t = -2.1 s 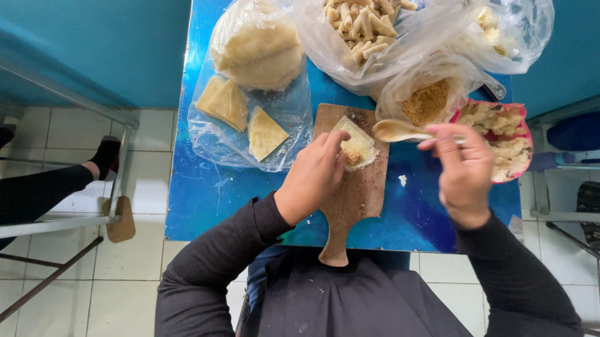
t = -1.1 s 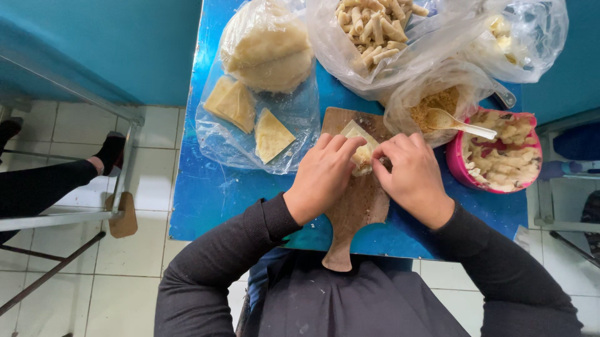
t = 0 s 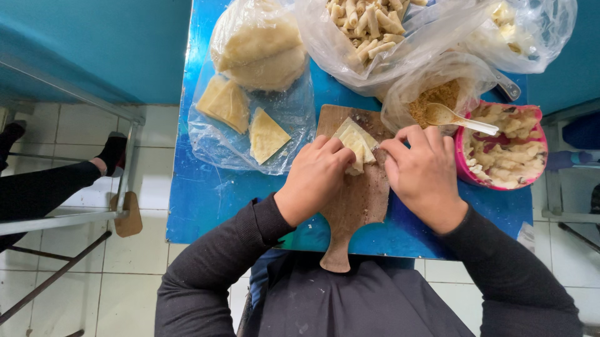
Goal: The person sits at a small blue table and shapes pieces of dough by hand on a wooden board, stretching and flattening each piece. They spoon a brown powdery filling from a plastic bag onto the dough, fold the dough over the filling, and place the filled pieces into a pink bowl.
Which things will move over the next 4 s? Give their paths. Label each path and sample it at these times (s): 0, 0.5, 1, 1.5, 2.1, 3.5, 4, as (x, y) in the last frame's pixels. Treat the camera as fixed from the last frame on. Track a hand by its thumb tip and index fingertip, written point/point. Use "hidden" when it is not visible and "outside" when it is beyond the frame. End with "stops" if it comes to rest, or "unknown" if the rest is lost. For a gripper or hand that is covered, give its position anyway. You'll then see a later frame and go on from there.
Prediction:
thin dough wrapper: (355, 147) (353, 144) (354, 142) (354, 137) (353, 140) (351, 134) (350, 133)
left hand: (343, 168)/(348, 164) (351, 178)/(347, 160) (349, 154)/(344, 151) (350, 157)/(347, 152) (353, 161)/(346, 151) (344, 148)/(344, 144) (337, 145)/(344, 139)
right hand: (386, 161)/(381, 151) (366, 157)/(367, 152) (362, 154)/(366, 152) (364, 159)/(360, 149) (360, 150)/(363, 148) (358, 143)/(357, 139) (359, 139)/(354, 131)

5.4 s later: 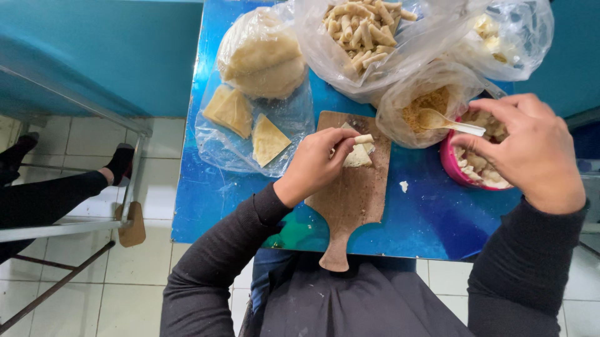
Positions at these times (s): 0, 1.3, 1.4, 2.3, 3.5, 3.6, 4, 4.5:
white plastic spoon: (447, 124) (458, 105) (459, 104) (358, 150) (433, 123) stops
thin dough wrapper: (356, 155) (356, 155) (356, 155) (356, 155) (352, 146) stops
left hand: (352, 142)/(357, 134) (334, 159)/(325, 153) (334, 159)/(325, 153) (337, 155)/(337, 139) (347, 159)/(352, 139) (347, 159)/(351, 139) (345, 159)/(351, 141) (347, 161)/(349, 157)
right hand: (457, 138)/(475, 107) (486, 90)/(475, 96) (491, 88)/(481, 94) (375, 169)/(367, 160) (364, 163)/(373, 154) (368, 155)/(374, 146) (363, 158)/(366, 144) (364, 168)/(362, 156)

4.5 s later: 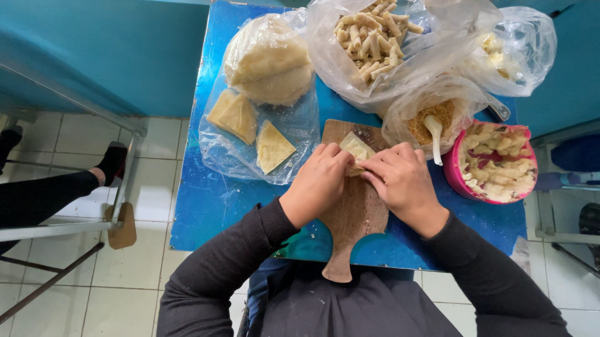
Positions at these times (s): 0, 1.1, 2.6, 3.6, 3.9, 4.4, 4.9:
white plastic spoon: (436, 135) (436, 135) (436, 135) (436, 135) (436, 135) (436, 135) (441, 111)
thin dough wrapper: (355, 155) (355, 150) (355, 144) (352, 137) (355, 131) hidden hidden
left hand: (348, 169)/(350, 165) (350, 155)/(346, 153) (339, 155)/(347, 150) (334, 152)/(349, 130) (344, 147)/(352, 127) (355, 141)/(362, 140) (357, 128)/(347, 126)
right hand: (365, 176)/(363, 165) (362, 158)/(358, 153) (365, 151)/(362, 149) (366, 149)/(355, 138) (370, 136)/(359, 120) (426, 171)/(439, 142) (443, 118)/(442, 110)

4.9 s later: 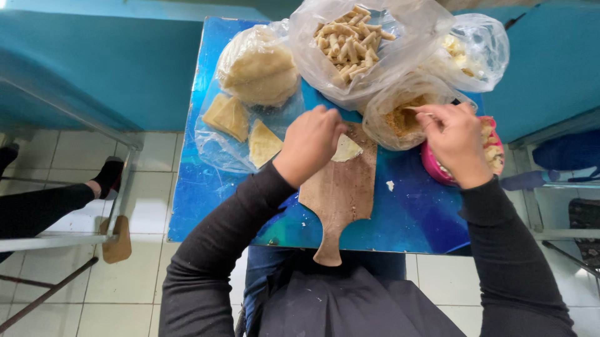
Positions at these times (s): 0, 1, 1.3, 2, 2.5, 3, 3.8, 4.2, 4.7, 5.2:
white plastic spoon: (418, 110) (395, 134) (354, 145) (411, 132) stops
thin dough wrapper: (347, 149) (347, 149) (347, 149) (342, 145) (340, 145) (338, 143) (339, 140) (338, 137) stops
left hand: (343, 129)/(334, 128) (329, 153)/(327, 144) (329, 153)/(327, 143) (337, 151)/(338, 138) (339, 158)/(341, 141) (333, 162)/(339, 156) (334, 150)/(335, 148) (334, 147)/(332, 144) (331, 144)/(332, 142) (325, 143)/(329, 139)
right hand: (421, 117)/(420, 110) (423, 125)/(413, 124) (375, 157)/(368, 149) (404, 151)/(408, 131) (357, 153)/(360, 149) (355, 162)/(351, 151) (350, 149)/(349, 144) (347, 144)/(347, 143) (347, 144)/(345, 142) (344, 137)/(343, 134)

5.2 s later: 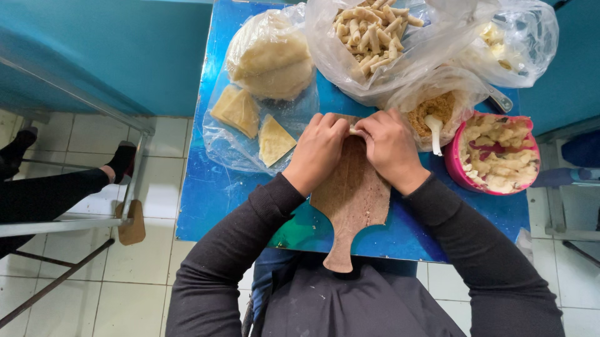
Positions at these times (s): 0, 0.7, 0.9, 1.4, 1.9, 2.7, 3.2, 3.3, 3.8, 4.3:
stack of triangular dough wrappers: (275, 140) (275, 140) (277, 145) (335, 126) (352, 135) (320, 114) (338, 120) (349, 128) (336, 116) (330, 112)
thin dough wrapper: hidden hidden hidden hidden hidden (376, 121) (361, 144) (366, 150) (363, 147) (349, 150)
left hand: (340, 137)/(343, 132) (276, 137)/(286, 130) (272, 133)/(272, 126) (332, 116)/(336, 107) (336, 146)/(356, 122) (316, 124)/(313, 102) (325, 138)/(334, 105) (331, 147)/(347, 115) (322, 137)/(330, 101) (318, 134)/(322, 99)
right hand: (359, 131)/(358, 128) (368, 126)/(366, 122) (406, 60)/(407, 32) (366, 135)/(371, 128) (356, 151)/(356, 143) (381, 133)/(383, 130) (353, 159)/(362, 144) (355, 157)/(359, 140) (370, 163)/(372, 155) (365, 157)/(368, 149)

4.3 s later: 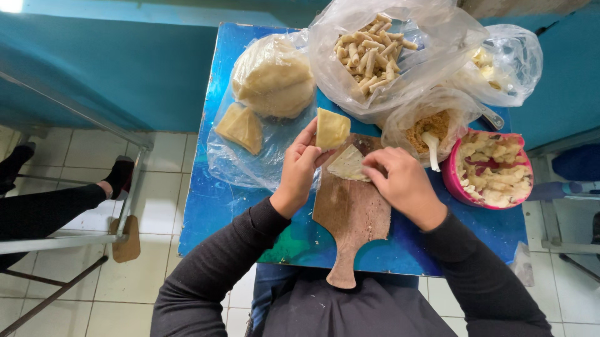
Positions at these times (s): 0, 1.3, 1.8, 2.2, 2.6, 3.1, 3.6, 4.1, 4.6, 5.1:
stack of triangular dough wrappers: (331, 129) (354, 148) (329, 136) (331, 139) (333, 140) (334, 140) (336, 141) (359, 150) (356, 151) (361, 156)
thin dough wrapper: hidden (361, 156) (402, 140) (353, 163) (349, 168) (350, 172) (352, 173) (356, 184) stops
thin dough wrapper: hidden hidden hidden hidden hidden hidden hidden hidden (374, 154) (387, 161)
left hand: (318, 150)/(321, 116) (352, 171)/(351, 137) (320, 146)/(322, 124) (324, 148)/(323, 125) (329, 150)/(327, 126) (330, 150)/(329, 127) (331, 152)/(329, 127) (344, 176)/(353, 137) (351, 163)/(356, 137) (353, 163)/(360, 144)
right hand: (364, 172)/(367, 164) (368, 159)/(364, 157) (409, 140)/(407, 137) (353, 186)/(353, 178) (353, 184)/(356, 170) (368, 180)/(375, 176) (368, 179)/(376, 169) (357, 174)/(362, 160) (386, 153)/(380, 148) (396, 159)/(397, 153)

